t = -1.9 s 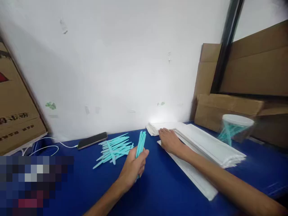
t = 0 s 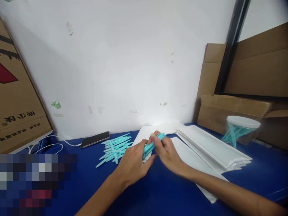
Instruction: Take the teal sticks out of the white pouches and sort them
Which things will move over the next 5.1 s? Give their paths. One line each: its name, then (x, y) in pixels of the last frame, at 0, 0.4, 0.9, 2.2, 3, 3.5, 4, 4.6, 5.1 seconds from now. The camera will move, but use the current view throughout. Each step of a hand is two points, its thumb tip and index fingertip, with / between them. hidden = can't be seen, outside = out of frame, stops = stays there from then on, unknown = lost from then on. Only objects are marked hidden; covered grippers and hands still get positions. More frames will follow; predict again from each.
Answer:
bundle of teal sticks: (152, 146) (156, 135) (159, 135) (163, 131) (165, 130) (164, 131) (161, 138) (149, 152) (150, 148)
single teal stick: hidden (149, 161) (154, 166) (170, 188) (172, 197) (172, 177) (143, 139) hidden hidden
left hand: (153, 156)/(152, 142) (136, 146)/(137, 148) (151, 167)/(151, 168) (170, 194)/(168, 180) outside/(171, 197) (168, 180)/(168, 181) (141, 143)/(143, 137) (147, 143)/(152, 140) (151, 157)/(154, 145)
right hand: (153, 135)/(150, 145) (161, 123)/(157, 132) (166, 119)/(162, 129) (168, 119)/(169, 125) (169, 119)/(170, 123) (168, 120)/(169, 125) (164, 121)/(165, 129) (151, 132)/(150, 144) (146, 137)/(149, 148)

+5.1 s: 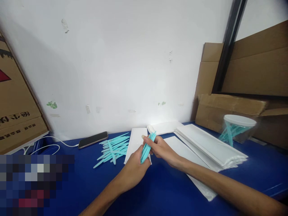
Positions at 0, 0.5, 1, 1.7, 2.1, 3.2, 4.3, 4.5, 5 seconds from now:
bundle of teal sticks: (148, 148) (155, 138) (153, 140) (154, 138) (155, 137) (155, 133) (151, 138) (152, 139) (166, 129)
white bubble pouch: (137, 142) (137, 142) (140, 143) (137, 132) (138, 132) (129, 133) (122, 139) (123, 143) (140, 135)
left hand: (149, 157)/(152, 144) (138, 144)/(138, 146) (135, 154)/(135, 159) (135, 144)/(139, 139) (133, 145)/(139, 134) (135, 141)/(140, 134) (140, 148)/(148, 150) (139, 151)/(149, 150) (127, 137)/(131, 126)
right hand: (144, 137)/(147, 148) (159, 122)/(160, 132) (157, 126)/(155, 136) (161, 123)/(159, 133) (161, 123)/(158, 132) (160, 123)/(153, 130) (153, 132)/(145, 132) (150, 133)/(142, 134) (170, 119)/(160, 126)

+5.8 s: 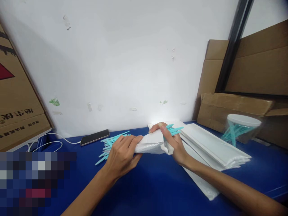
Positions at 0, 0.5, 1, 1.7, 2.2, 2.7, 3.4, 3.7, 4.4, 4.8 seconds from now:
bundle of teal sticks: (170, 131) (159, 124) (139, 109) hidden hidden hidden hidden hidden hidden hidden
white bubble pouch: (150, 143) (148, 136) (129, 129) (134, 130) (150, 152) (149, 161) (148, 174) (150, 175) (186, 158) (206, 168)
left hand: (139, 147)/(143, 139) (134, 142)/(137, 136) (132, 135)/(127, 132) (134, 138)/(133, 131) (146, 142)/(144, 132) (132, 136)/(128, 122) (137, 134)/(134, 133) (139, 135)/(136, 134) (135, 135)/(138, 136) (134, 137)/(138, 138)
right hand: (161, 125)/(151, 132) (174, 123)/(154, 118) (144, 149)/(139, 126) (146, 142)/(137, 138) (153, 132)/(159, 115) (148, 135)/(150, 118) (150, 130)/(149, 129) (149, 131)/(147, 132) (164, 119)/(162, 123) (176, 133)/(178, 136)

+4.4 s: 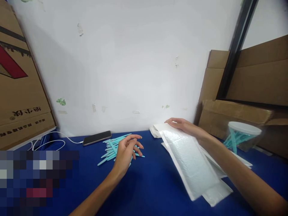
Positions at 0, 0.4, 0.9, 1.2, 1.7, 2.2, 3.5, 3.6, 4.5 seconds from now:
white bubble pouch: (189, 161) (207, 173) (210, 180) (198, 169) (193, 159) (197, 153) (203, 152) stops
white bubble pouch: (208, 185) (208, 185) (208, 185) (190, 172) (188, 164) (195, 163) (206, 177) stops
white bubble pouch: (167, 130) (167, 130) (167, 130) (167, 130) (167, 130) (167, 130) (162, 133) stops
left hand: (139, 137)/(141, 138) (138, 139)/(142, 140) (139, 150)/(141, 154) (140, 150)/(142, 156) (140, 151)/(142, 157) (138, 149)/(141, 152) (129, 152)/(134, 148) (127, 150)/(135, 141) (130, 148)/(128, 149)
right hand: (167, 122)/(165, 126) (178, 137)/(179, 140) (170, 161)/(178, 152) (174, 157)/(170, 147) (176, 147)/(174, 140) (172, 144)/(171, 134) (155, 147)/(153, 149) (155, 148)/(154, 149) (156, 149)/(159, 153)

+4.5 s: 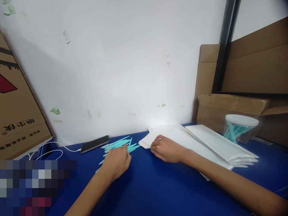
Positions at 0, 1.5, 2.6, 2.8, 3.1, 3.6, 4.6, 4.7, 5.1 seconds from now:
bundle of teal sticks: (119, 148) (119, 148) (120, 146) (120, 144) (120, 143) (122, 146) (123, 149) (123, 144) (125, 142)
white bubble pouch: (158, 134) (156, 134) (156, 135) (157, 135) (156, 135) (156, 135) (151, 140) stops
left hand: (128, 151)/(126, 153) (118, 156)/(115, 156) (116, 146)/(115, 148) (115, 144)/(118, 145) (119, 142)/(121, 145) (125, 151)/(121, 148) (126, 148)/(123, 152) (126, 144)/(125, 148) (131, 137)/(132, 137)
right hand: (153, 151)/(157, 154) (153, 151)/(156, 155) (152, 152)/(154, 155) (153, 152)/(155, 155) (153, 152)/(156, 155) (153, 153)/(154, 155) (150, 160)/(155, 163) (150, 158)/(156, 162) (149, 155)/(153, 160)

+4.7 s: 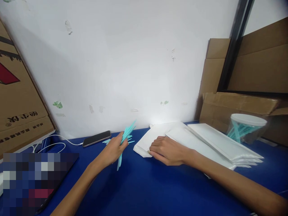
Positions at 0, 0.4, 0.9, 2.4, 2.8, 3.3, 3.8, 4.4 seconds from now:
bundle of teal sticks: (124, 140) (127, 138) (135, 148) (143, 148) (144, 148) (128, 148) (132, 149) (138, 154)
left hand: (128, 139)/(127, 143) (133, 133)/(134, 133) (139, 143)/(139, 142) (151, 153)/(152, 149) (150, 148)/(150, 144) (134, 132)/(132, 146) (138, 135)/(140, 147) (142, 136)/(144, 149)
right hand: (151, 154)/(157, 158) (150, 152)/(155, 156) (144, 158)/(144, 145) (149, 169)/(136, 159) (147, 167)/(136, 154) (144, 163)/(140, 139) (138, 179)/(136, 150) (141, 159)/(137, 169)

